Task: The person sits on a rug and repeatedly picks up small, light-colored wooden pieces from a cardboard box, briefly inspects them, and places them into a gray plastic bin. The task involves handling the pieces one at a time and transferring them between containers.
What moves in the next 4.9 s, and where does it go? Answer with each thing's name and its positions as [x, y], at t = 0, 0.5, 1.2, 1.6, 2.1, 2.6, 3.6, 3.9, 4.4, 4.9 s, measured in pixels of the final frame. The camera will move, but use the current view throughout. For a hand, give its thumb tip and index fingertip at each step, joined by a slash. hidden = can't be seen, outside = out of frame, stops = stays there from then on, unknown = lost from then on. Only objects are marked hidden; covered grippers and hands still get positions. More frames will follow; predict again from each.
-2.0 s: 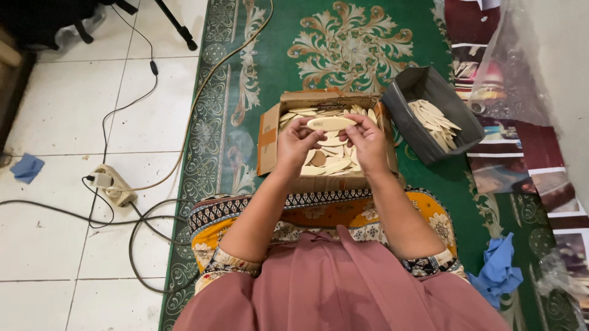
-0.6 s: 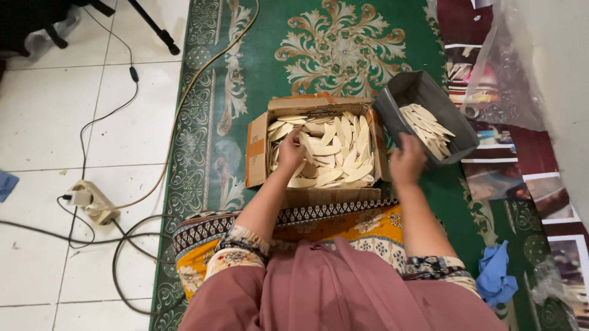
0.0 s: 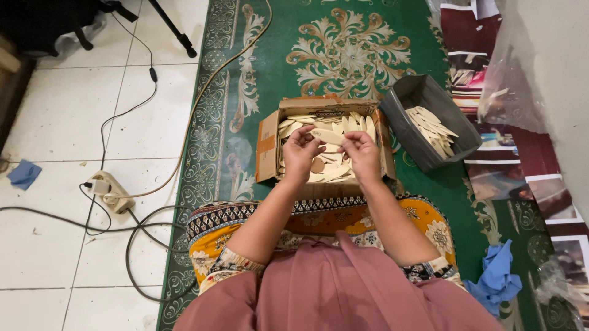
light oval wooden piece: [329, 136] [333, 131] [375, 123] [439, 142] hidden hidden hidden hidden hidden hidden
light oval wooden piece: hidden hidden hidden hidden [317, 151] [330, 148] [334, 140] [331, 131] [342, 132] [447, 134]
left hand: [317, 141]/[312, 126] [317, 141]/[311, 128] [311, 149]/[310, 141] [313, 166]/[309, 165] [318, 154]/[316, 143] [326, 156]/[320, 144] [320, 142]/[319, 137] [312, 134]/[311, 129] [305, 137]/[307, 132] [348, 146]/[347, 147]
right hand: [344, 141]/[347, 135] [356, 130]/[356, 121] [391, 132]/[395, 123] [442, 153]/[452, 148] [387, 150]/[396, 137] [340, 153]/[342, 140] [345, 142]/[349, 131] [352, 130]/[354, 124] [362, 134]/[365, 126] [450, 144]/[459, 140]

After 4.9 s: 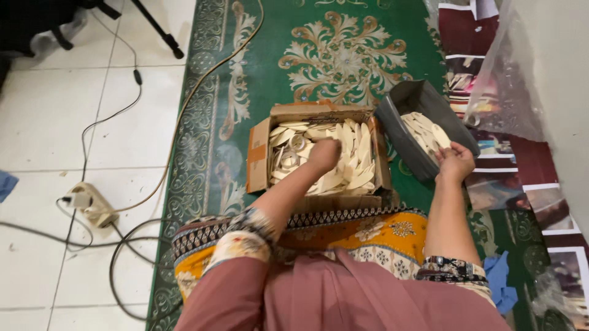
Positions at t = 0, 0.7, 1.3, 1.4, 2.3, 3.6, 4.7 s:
light oval wooden piece: hidden hidden [342, 139] [339, 139] [321, 154] [432, 144] hidden
left hand: [340, 150]/[339, 151] [355, 136]/[351, 136] [337, 144]/[331, 144] [332, 144]/[328, 144] [307, 164]/[297, 153] [302, 143]/[304, 135] [294, 148]/[293, 141]
right hand: [444, 147]/[453, 143] [432, 153]/[442, 145] [351, 145]/[351, 138] [347, 146]/[348, 139] [343, 152]/[340, 144] [435, 153]/[447, 148] [327, 146]/[326, 139]

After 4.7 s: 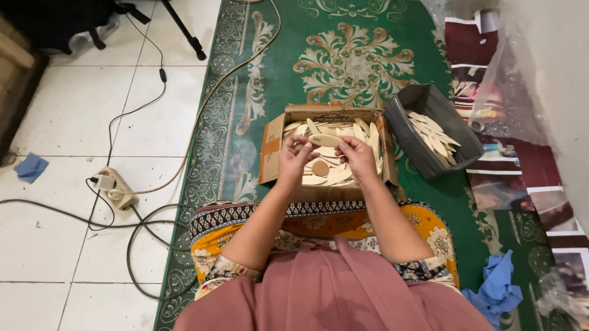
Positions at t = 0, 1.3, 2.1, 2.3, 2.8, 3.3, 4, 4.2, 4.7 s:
light oval wooden piece: [325, 140] [443, 145] hidden hidden hidden hidden hidden hidden hidden
light oval wooden piece: hidden hidden [316, 129] [325, 133] [333, 149] [333, 146] [336, 139] [336, 140] [421, 138]
left hand: [309, 144]/[308, 137] [316, 153]/[316, 152] [322, 139]/[323, 133] [322, 140]/[326, 130] [327, 150]/[334, 140] [326, 148]/[327, 138] [315, 144]/[315, 138] [315, 145]/[315, 139] [317, 165]/[319, 163]
right hand: [340, 144]/[339, 138] [446, 156]/[455, 151] [436, 159]/[453, 155] [414, 155]/[428, 143] [341, 138]/[339, 125] [341, 139]/[337, 129] [357, 138]/[357, 127] [356, 139]/[355, 130] [429, 148]/[437, 141]

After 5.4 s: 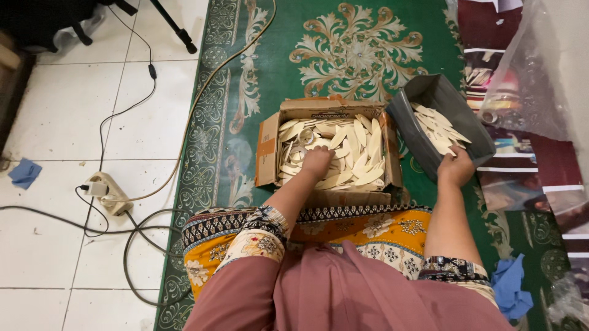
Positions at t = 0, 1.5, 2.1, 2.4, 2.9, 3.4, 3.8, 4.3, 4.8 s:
light oval wooden piece: hidden [336, 152] [337, 152] [397, 132] [450, 142] [449, 143] hidden hidden hidden
left hand: [327, 160]/[333, 155] [315, 151]/[316, 141] [313, 155]/[315, 145] [310, 167]/[312, 164] [306, 144]/[304, 130] [303, 133]/[306, 124] [303, 132]/[306, 122] [301, 133]/[302, 117] [328, 152]/[319, 135]
right hand: [451, 155]/[453, 147] [354, 157]/[350, 148] [357, 154]/[353, 143] [411, 142]/[412, 133] [460, 151]/[463, 145] [452, 154]/[451, 147] [445, 156]/[446, 147] [410, 152]/[419, 136] [340, 153]/[339, 147]

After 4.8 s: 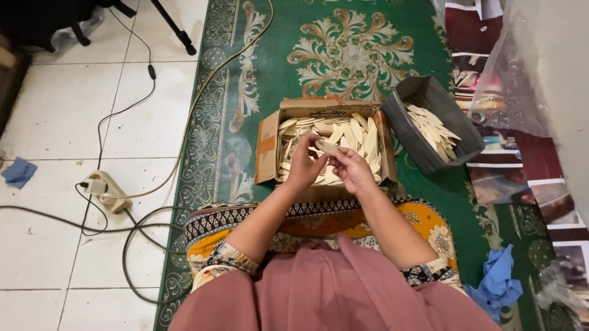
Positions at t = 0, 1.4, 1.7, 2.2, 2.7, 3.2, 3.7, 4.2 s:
light oval wooden piece: [328, 148] [422, 135] [438, 148] hidden hidden hidden hidden hidden
left hand: [327, 153]/[318, 136] [312, 165]/[314, 161] [322, 162]/[325, 158] [328, 148]/[324, 147] [324, 145]/[323, 146] [323, 155]/[322, 153] [317, 154]/[317, 148] [312, 155]/[310, 147]
right hand: [337, 154]/[336, 149] [426, 148]/[435, 141] [445, 157]/[452, 150] [435, 156]/[446, 148] [430, 152]/[440, 142] [362, 144]/[354, 143] [350, 148]/[346, 143] [348, 150]/[344, 141]

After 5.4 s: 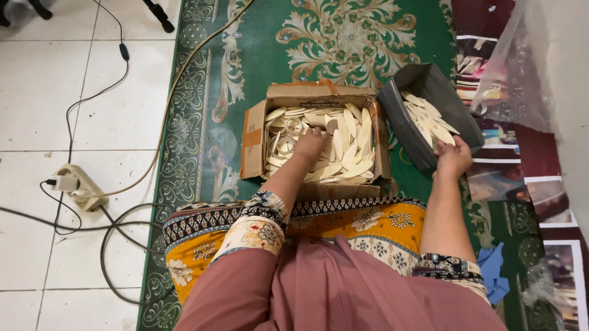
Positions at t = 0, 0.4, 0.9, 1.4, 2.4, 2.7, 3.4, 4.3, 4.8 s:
light oval wooden piece: hidden hidden hidden [322, 134] [318, 137] [318, 135] [440, 137] hidden hidden
left hand: [321, 144]/[328, 136] [314, 157]/[317, 147] [317, 152]/[321, 148] [320, 155]/[325, 155] [295, 139]/[296, 132] [297, 139]/[298, 132] [308, 153]/[313, 148] [316, 145]/[319, 144] [337, 145]/[337, 142]
right hand: [449, 145]/[457, 138] [443, 144]/[459, 135] [355, 143]/[354, 133] [328, 144]/[329, 135] [340, 135]/[338, 128] [342, 135]/[340, 127] [450, 147]/[455, 139] [419, 153]/[430, 137] [340, 147]/[341, 132]

